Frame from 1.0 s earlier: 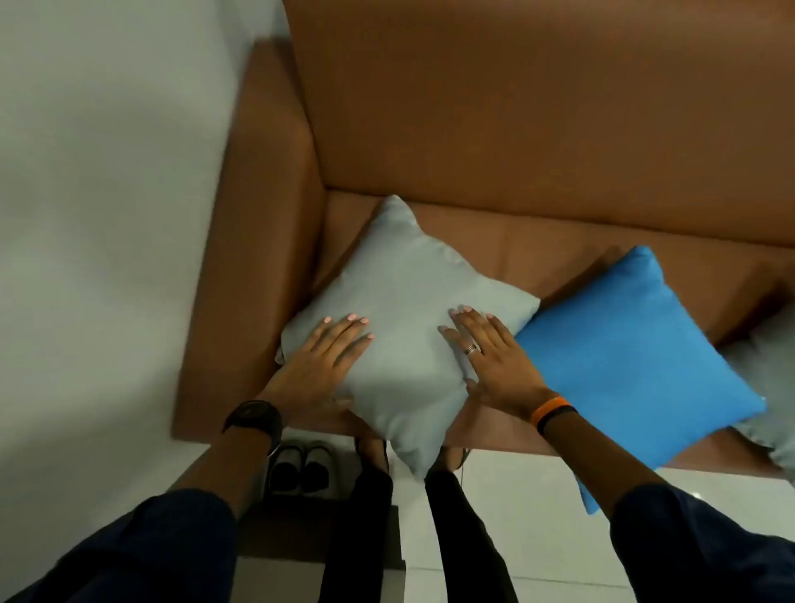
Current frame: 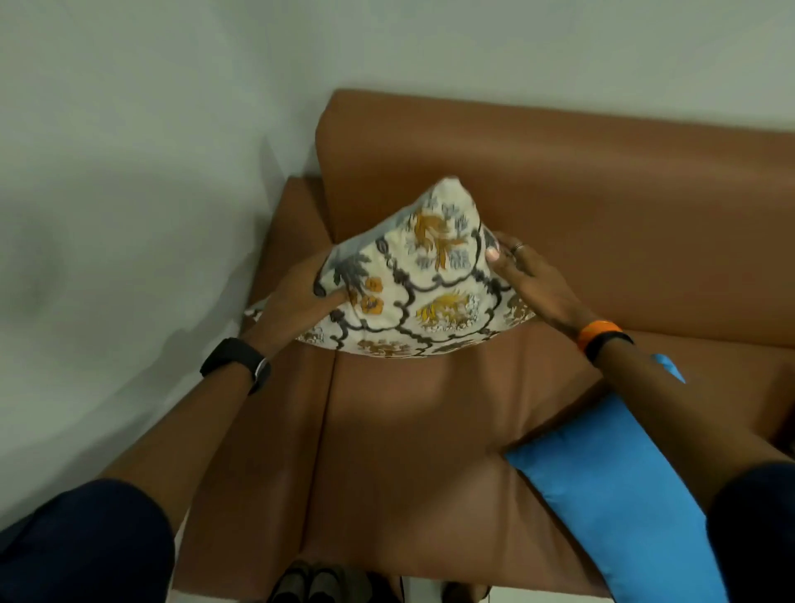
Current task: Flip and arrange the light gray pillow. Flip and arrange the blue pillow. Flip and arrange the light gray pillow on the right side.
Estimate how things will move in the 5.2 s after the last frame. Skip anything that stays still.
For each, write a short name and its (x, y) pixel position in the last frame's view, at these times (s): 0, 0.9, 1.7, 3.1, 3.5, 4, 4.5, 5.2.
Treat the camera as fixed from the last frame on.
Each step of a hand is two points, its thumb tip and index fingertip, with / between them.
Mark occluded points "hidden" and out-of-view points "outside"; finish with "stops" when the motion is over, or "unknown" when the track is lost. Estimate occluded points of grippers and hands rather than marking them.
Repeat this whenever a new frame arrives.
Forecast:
light gray pillow with cream floral side: (410, 283) (424, 258) (374, 283) stops
blue pillow with patterned side: (627, 491) (627, 491) (627, 491) (677, 289) (663, 286) (599, 282) stops
left hand: (348, 292)/(346, 253) (373, 243)/(343, 244) (545, 483)/(528, 431) (725, 281)/(674, 239) (707, 309)/(661, 263) outside outside outside
right hand: (489, 255)/(485, 242) (470, 224)/(487, 224) (650, 459)/(649, 411) outside outside outside outside outside

